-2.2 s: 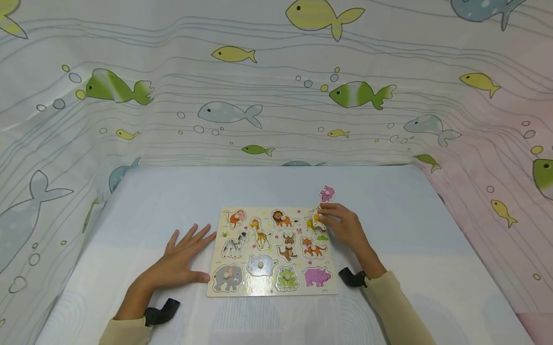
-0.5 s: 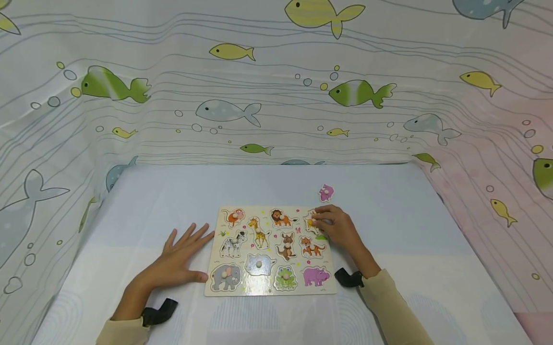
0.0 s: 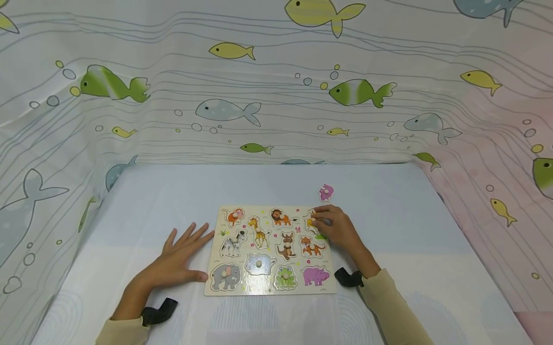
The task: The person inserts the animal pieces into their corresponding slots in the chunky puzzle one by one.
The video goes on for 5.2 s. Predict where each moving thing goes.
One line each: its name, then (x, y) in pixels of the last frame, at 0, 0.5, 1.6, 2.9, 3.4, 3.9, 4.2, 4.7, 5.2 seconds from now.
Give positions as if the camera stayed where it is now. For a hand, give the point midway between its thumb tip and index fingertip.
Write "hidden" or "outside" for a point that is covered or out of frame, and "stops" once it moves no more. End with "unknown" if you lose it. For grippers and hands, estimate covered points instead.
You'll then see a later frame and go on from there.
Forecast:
purple hippo puzzle piece: (326, 193) (326, 193) (326, 193) (326, 193) (325, 194) (323, 193) (326, 191) (327, 196) (326, 215)
right hand: (308, 220) (308, 221) (318, 209) (321, 192) (320, 192) (318, 190) (319, 189) (321, 196) (322, 214)

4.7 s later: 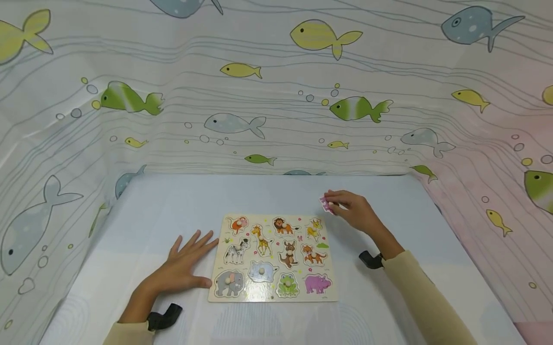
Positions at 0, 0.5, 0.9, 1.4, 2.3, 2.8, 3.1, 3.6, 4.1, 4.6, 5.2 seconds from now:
purple hippo puzzle piece: (327, 204) (327, 222) (326, 236) (322, 255) (317, 275) (317, 282) stops
right hand: (322, 204) (323, 221) (322, 237) (320, 256) (315, 277) (310, 284) (311, 287) stops

